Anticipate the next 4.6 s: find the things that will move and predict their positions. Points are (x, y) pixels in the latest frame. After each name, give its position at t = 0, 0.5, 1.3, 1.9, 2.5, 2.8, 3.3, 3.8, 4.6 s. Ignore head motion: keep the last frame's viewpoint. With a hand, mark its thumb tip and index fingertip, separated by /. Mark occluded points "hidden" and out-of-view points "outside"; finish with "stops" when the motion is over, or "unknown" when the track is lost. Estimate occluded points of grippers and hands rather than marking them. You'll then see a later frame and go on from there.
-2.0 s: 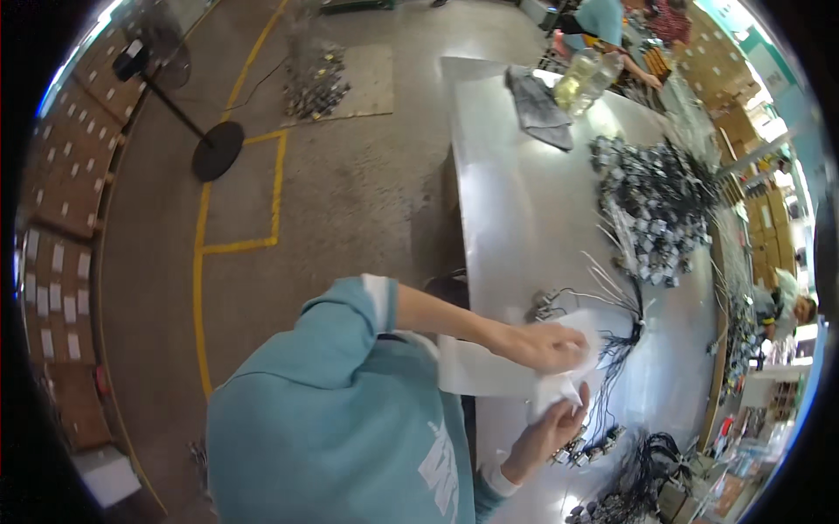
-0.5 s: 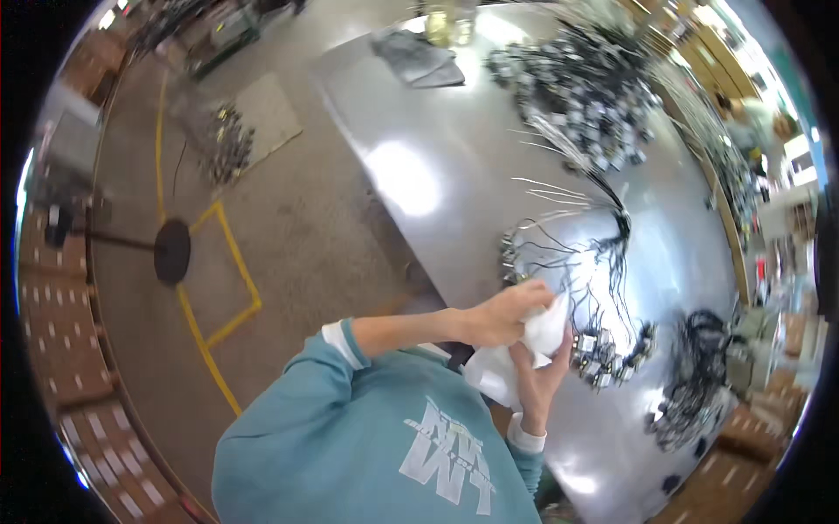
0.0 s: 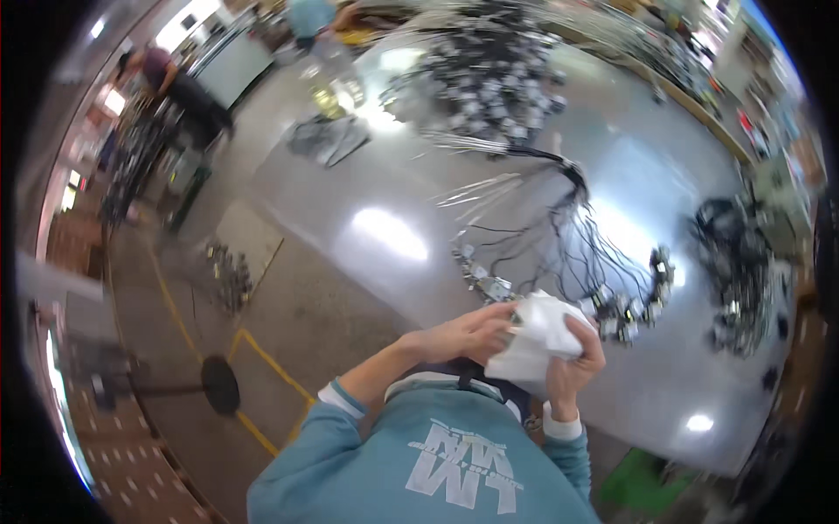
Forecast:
white backing paper strip: (540, 338) (494, 318) (522, 315) (503, 324) (508, 333) (487, 349) (511, 361) (524, 347) (397, 303)
left hand: (498, 335)/(517, 307) (469, 292)/(491, 267) (495, 325)/(519, 248) (498, 326)/(510, 277) (506, 339)/(511, 304) (488, 353)/(493, 330) (502, 377)/(514, 351) (510, 365)/(516, 338) (393, 314)/(396, 313)
right hand: (548, 328)/(561, 312) (509, 353)/(504, 314) (527, 331)/(546, 314) (523, 361)/(521, 355) (515, 359)/(536, 336) (505, 361)/(513, 350) (528, 368)/(539, 357) (544, 353)/(553, 326) (506, 327)/(499, 304)

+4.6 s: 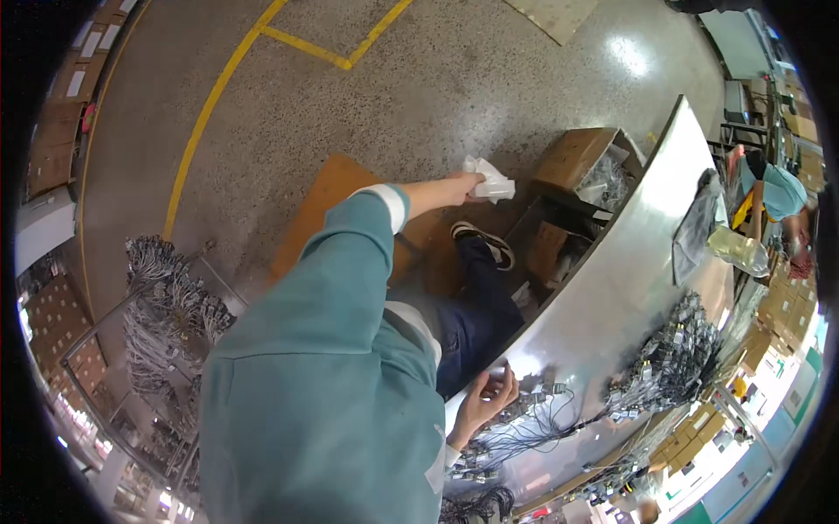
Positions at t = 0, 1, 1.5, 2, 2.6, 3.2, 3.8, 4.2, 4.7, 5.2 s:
left hand: (479, 177)/(476, 174) (507, 228)/(509, 227) (396, 207)/(397, 205) (447, 195)/(457, 191) (491, 293)/(496, 279) (495, 336)/(501, 330) (491, 375)/(502, 375) (472, 348)/(472, 347) (519, 282)/(520, 296) (510, 295)/(512, 312)
right hand: (486, 372)/(507, 364) (477, 365)/(519, 366) (458, 337)/(507, 325) (467, 367)/(498, 355) (474, 396)/(505, 380) (462, 415)/(483, 410) (442, 428)/(446, 442) (439, 432)/(441, 448) stops

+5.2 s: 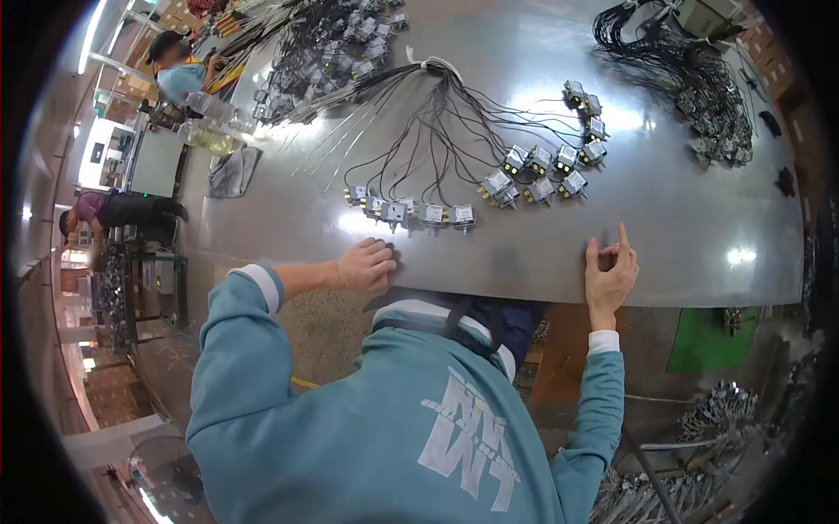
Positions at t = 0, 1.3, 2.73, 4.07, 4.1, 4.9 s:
left hand: (383, 275)/(391, 268) (390, 317)/(396, 308) (355, 295)/(362, 286) (763, 245)/(765, 240) (762, 245)/(763, 240) (752, 260)/(754, 255)
right hand: (595, 243)/(621, 224) (592, 292)/(609, 275) (574, 263)/(583, 243) (725, 393)/(730, 386) (725, 392)/(730, 385) (794, 270)/(797, 260)

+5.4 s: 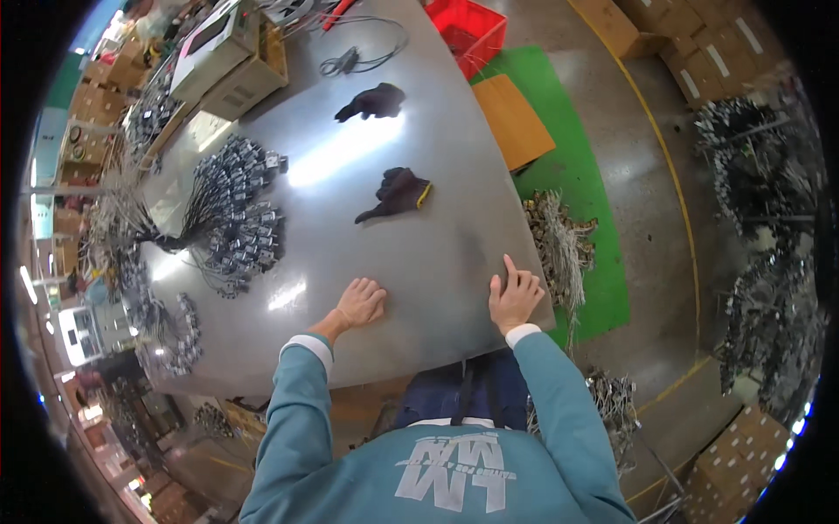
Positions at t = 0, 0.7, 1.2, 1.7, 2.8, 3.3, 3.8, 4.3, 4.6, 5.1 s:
left hand: (380, 302)/(383, 296) (381, 322)/(369, 303) (510, 360)/(510, 336) (580, 347)/(589, 323) (662, 318)/(644, 309) (661, 213)/(648, 201) (656, 261)/(646, 262) (644, 169)/(631, 171) (635, 179)/(625, 187) (631, 139)/(622, 150)
right hand: (498, 277)/(509, 256) (573, 388)/(580, 373) (604, 409)/(616, 395) (625, 405)/(634, 388) (720, 308)/(722, 290) (724, 225)/(722, 205) (682, 120)/(670, 101) (613, 48)/(595, 41) (547, 19)/(531, 18) outside

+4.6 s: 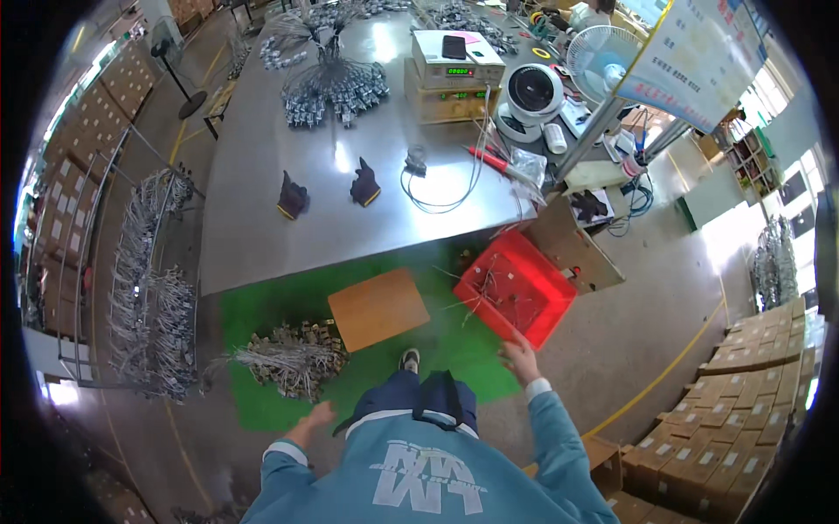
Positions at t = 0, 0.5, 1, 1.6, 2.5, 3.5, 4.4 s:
roll of white printed labels: (554, 138) (554, 138) (582, 144) (563, 150) (478, 351) (366, 469) (230, 491)
left hand: (340, 410)/(337, 400) (367, 407)/(363, 398) (394, 438)/(392, 432) (399, 427)/(404, 427) (448, 372)/(448, 356) (361, 477)/(353, 469) (229, 502)/(233, 491)
right hand: (508, 343)/(516, 331) (559, 175)/(559, 175) (579, 151)/(581, 149) (573, 152)/(565, 156) (494, 341)/(487, 343) (380, 473)/(360, 457) (220, 490)/(227, 483)

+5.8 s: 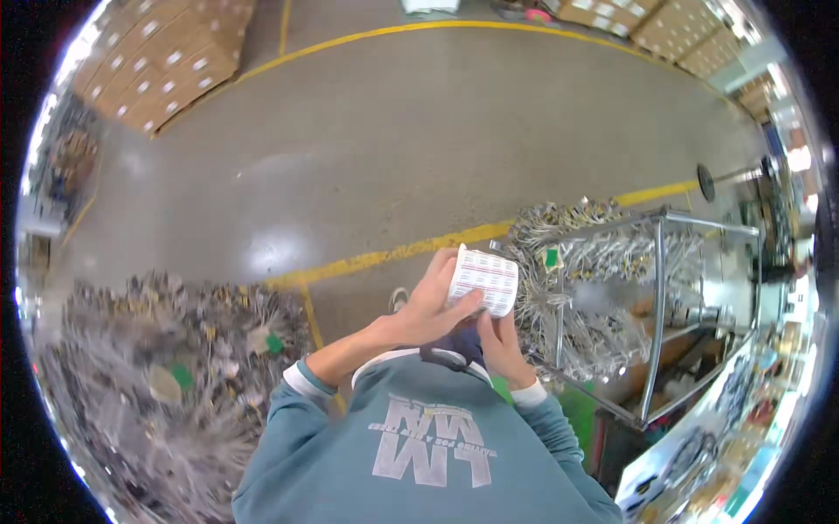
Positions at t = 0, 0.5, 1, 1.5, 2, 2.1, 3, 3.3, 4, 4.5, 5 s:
roll of white printed labels: (484, 280) (488, 94) (559, 49) (630, 66) (669, 74) (673, 77) (726, 150) (741, 170) (750, 222) (752, 268) (747, 296)
left hand: (475, 293)/(478, 261) (485, 89)/(488, 93) (556, 40)/(557, 44) (633, 56)/(633, 63) (671, 70)/(668, 71) (675, 74)/(672, 74) (732, 148)/(730, 150) (744, 169)/(742, 171) (756, 228)/(750, 229) (757, 270)/(751, 271) (753, 301)/(748, 301)
right hand: (478, 311)/(482, 281) (501, 113)/(493, 110) (566, 52)/(557, 56) (625, 71)/(618, 71) (671, 77)/(664, 78) (673, 79)/(668, 81) (722, 147)/(718, 148) (739, 167)/(735, 169) (749, 218)/(745, 218) (752, 261)/(748, 263) (747, 282)/(742, 287)

